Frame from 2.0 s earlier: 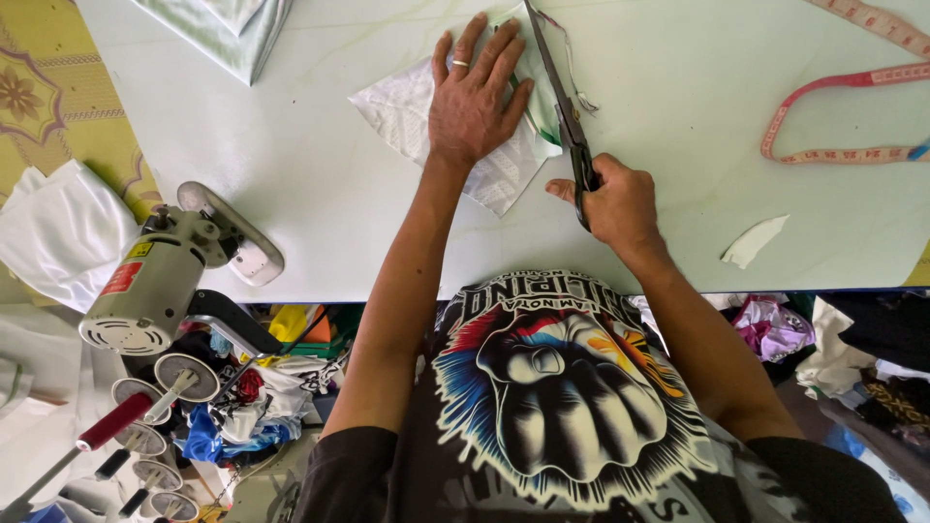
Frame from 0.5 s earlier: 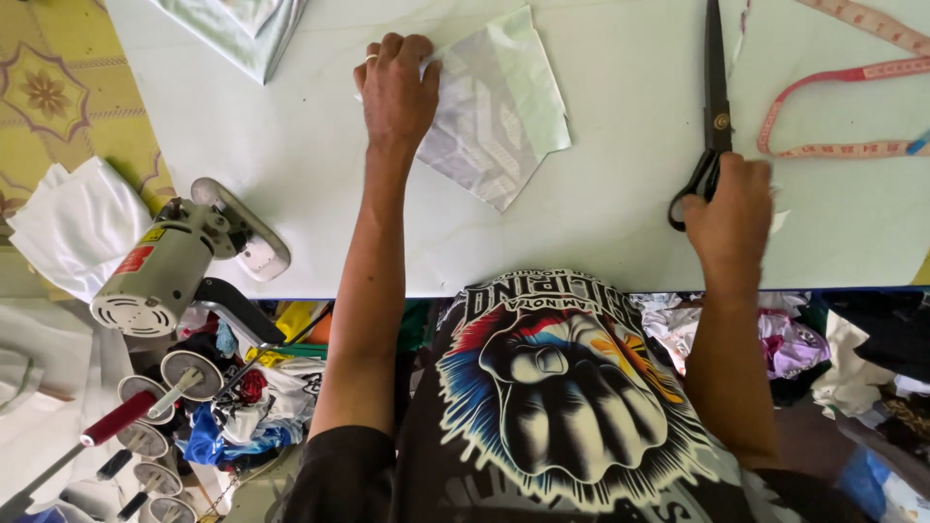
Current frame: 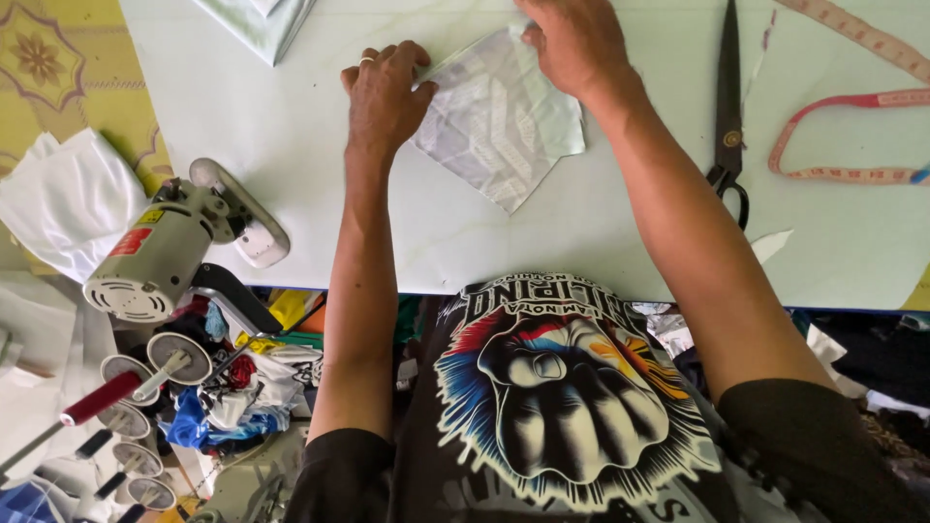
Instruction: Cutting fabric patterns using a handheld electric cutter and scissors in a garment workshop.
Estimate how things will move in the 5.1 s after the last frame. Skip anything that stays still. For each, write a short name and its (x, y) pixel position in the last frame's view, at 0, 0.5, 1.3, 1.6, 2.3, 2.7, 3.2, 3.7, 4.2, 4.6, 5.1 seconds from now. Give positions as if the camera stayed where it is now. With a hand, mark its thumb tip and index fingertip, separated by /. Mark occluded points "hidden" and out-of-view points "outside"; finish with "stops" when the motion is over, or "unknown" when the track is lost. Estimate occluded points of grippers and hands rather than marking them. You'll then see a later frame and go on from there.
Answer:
large black tailor scissors: (729, 138) (729, 138) (741, 140) (737, 143) (653, 257) (638, 244) (630, 214) (630, 211) (631, 212) (628, 195) (625, 194)
small pale patterned fabric piece: (494, 116) (470, 25) (512, 76) (514, 75) (517, 87) stops
left hand: (428, 89)/(422, 72) (383, 53)/(381, 58) (584, 140)/(577, 136) (583, 124)/(582, 123) (568, 100)/(564, 56) (569, 100)/(558, 50) stops
right hand: (528, 33)/(537, 25) (596, 1)/(612, 17) (697, 201)/(716, 184) (703, 213)/(732, 188) (642, 312)/(664, 315) (620, 292)/(646, 293) (609, 269)/(644, 278) (609, 268)/(646, 279) (611, 270)/(643, 282) (599, 251)/(649, 258) (594, 249)/(642, 261)

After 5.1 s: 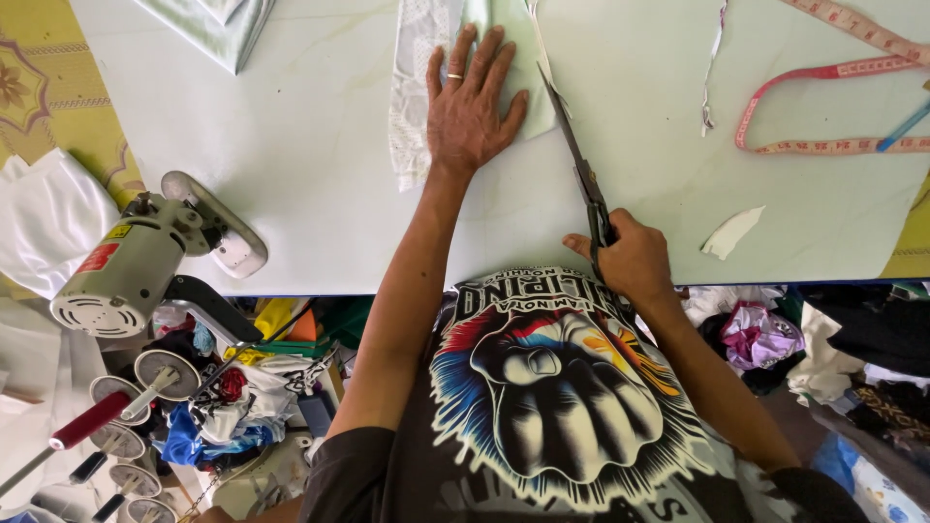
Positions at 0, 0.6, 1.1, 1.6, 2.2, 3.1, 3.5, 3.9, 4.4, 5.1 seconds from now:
large black tailor scissors: (589, 182) (577, 162) (570, 140) (569, 136) (565, 128) (711, 127) (709, 127) (708, 128) (690, 151) (695, 113)
small pale patterned fabric piece: (468, 84) (465, 83) (464, 82) (463, 82) (462, 82) (479, 88) (463, 100) (471, 101) (502, 200) (475, 154)
left hand: (525, 93)/(510, 44) (524, 93)/(509, 42) (523, 93)/(504, 40) (522, 92)/(504, 40) (523, 95)/(504, 42) (463, 114)/(441, 112) (552, 121)/(534, 92) (523, 153)/(516, 148) (502, 141)/(516, 144) (431, 129)/(391, 107)
right hand: (564, 238)/(612, 248) (558, 220)/(601, 232) (545, 199)/(601, 207) (546, 201)/(603, 206) (542, 185)/(598, 193) (666, 164)/(708, 186) (660, 161)/(712, 175) (659, 162)/(711, 176) (669, 186)/(699, 176) (515, 162)/(534, 152)

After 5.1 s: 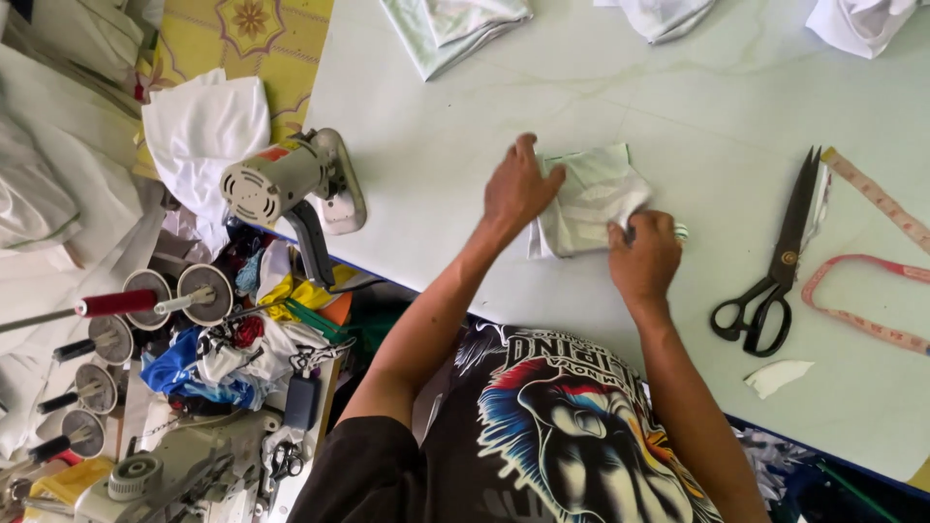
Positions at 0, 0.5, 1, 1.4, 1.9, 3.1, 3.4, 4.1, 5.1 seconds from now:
small pale patterned fabric piece: (593, 200) (656, 222) (670, 219) (671, 216) (727, 256) (743, 257) stops
large jersey fabric with pale reverse and black-green print: (462, 23) outside outside (538, 116) (580, 163) (556, 159) (555, 157) (556, 158) (635, 159)
right hand: (609, 229)/(630, 227) (717, 234)/(722, 239) (728, 239)/(728, 244) (732, 232)/(734, 236) (778, 265)/(811, 268) (558, 202)/(563, 203) (600, 169)/(604, 179) (658, 157)/(663, 160) (909, 148)/(887, 132)

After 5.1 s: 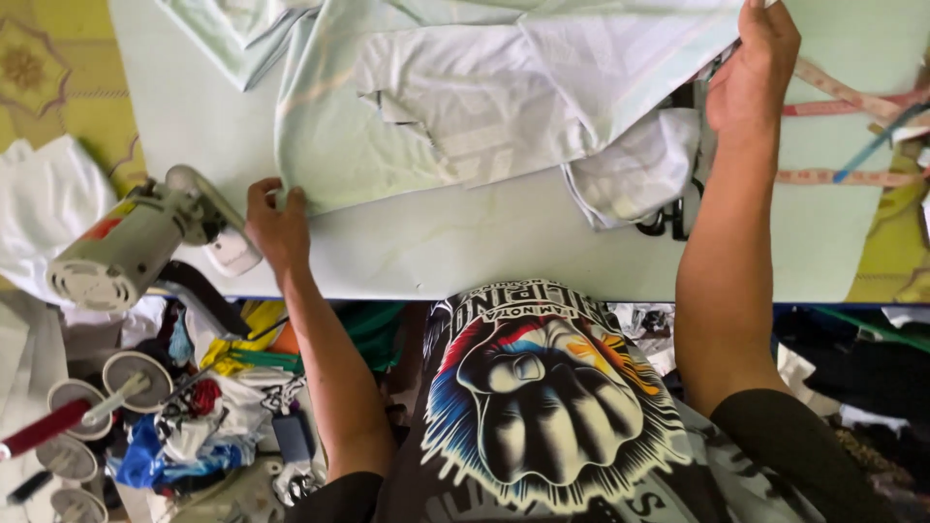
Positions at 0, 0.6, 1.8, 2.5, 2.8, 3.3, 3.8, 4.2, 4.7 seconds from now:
large jersey fabric with pale reverse and black-green print: (487, 99) (498, 106) (475, 94) (472, 97) (473, 100) (479, 104) (481, 100) (493, 119) (478, 117)
left hand: (294, 191)/(281, 184) (264, 206)/(255, 196) (380, 162)/(381, 168) (380, 163)/(381, 169) (386, 168)/(385, 172) (394, 180)/(393, 174) (416, 190)/(403, 164) (411, 202)/(410, 189) (458, 146)/(454, 141)
right hand: outside (754, 75)/(775, 45) (730, 21)/(747, 41) (739, 30)/(743, 42) (747, 54)/(741, 56) (735, 96)/(731, 87) (740, 86)/(745, 83) (750, 93)/(751, 87) (730, 56)/(721, 68)

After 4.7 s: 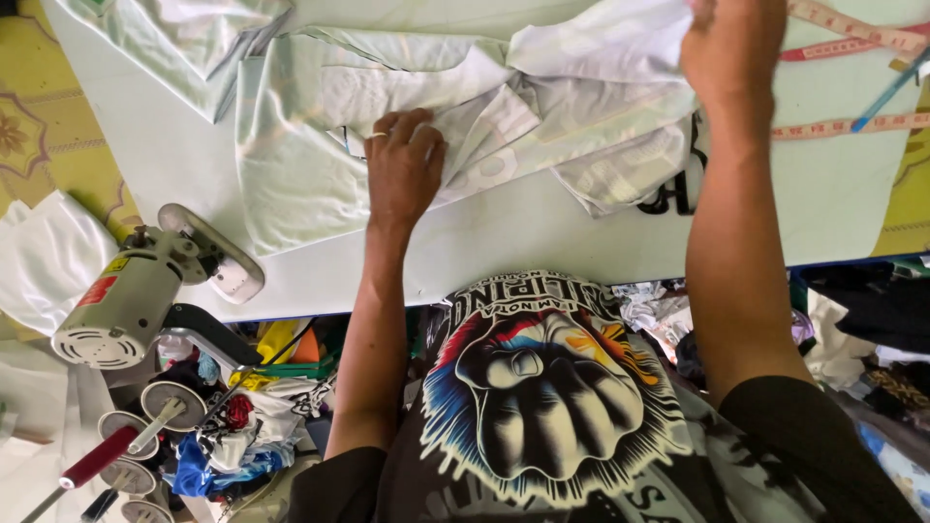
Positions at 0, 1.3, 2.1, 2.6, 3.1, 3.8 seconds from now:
small pale patterned fabric piece: (622, 169) (622, 169) (622, 169) (622, 169) (622, 169) (600, 129)
large jersey fabric with pale reverse and black-green print: (458, 113) (513, 134) (494, 123) (488, 126) (403, 138) (415, 135)
left hand: (442, 145)/(437, 141) (586, 50)/(582, 66) (550, 85)/(584, 51) (522, 85)/(537, 46) (265, 225)/(235, 220) (274, 226)/(245, 213)
right hand: (729, 8)/(720, 24) (620, 166)/(621, 150) (605, 187)/(585, 164) (675, 143)/(691, 124) (506, 151)/(485, 111) (632, 149)/(641, 162)

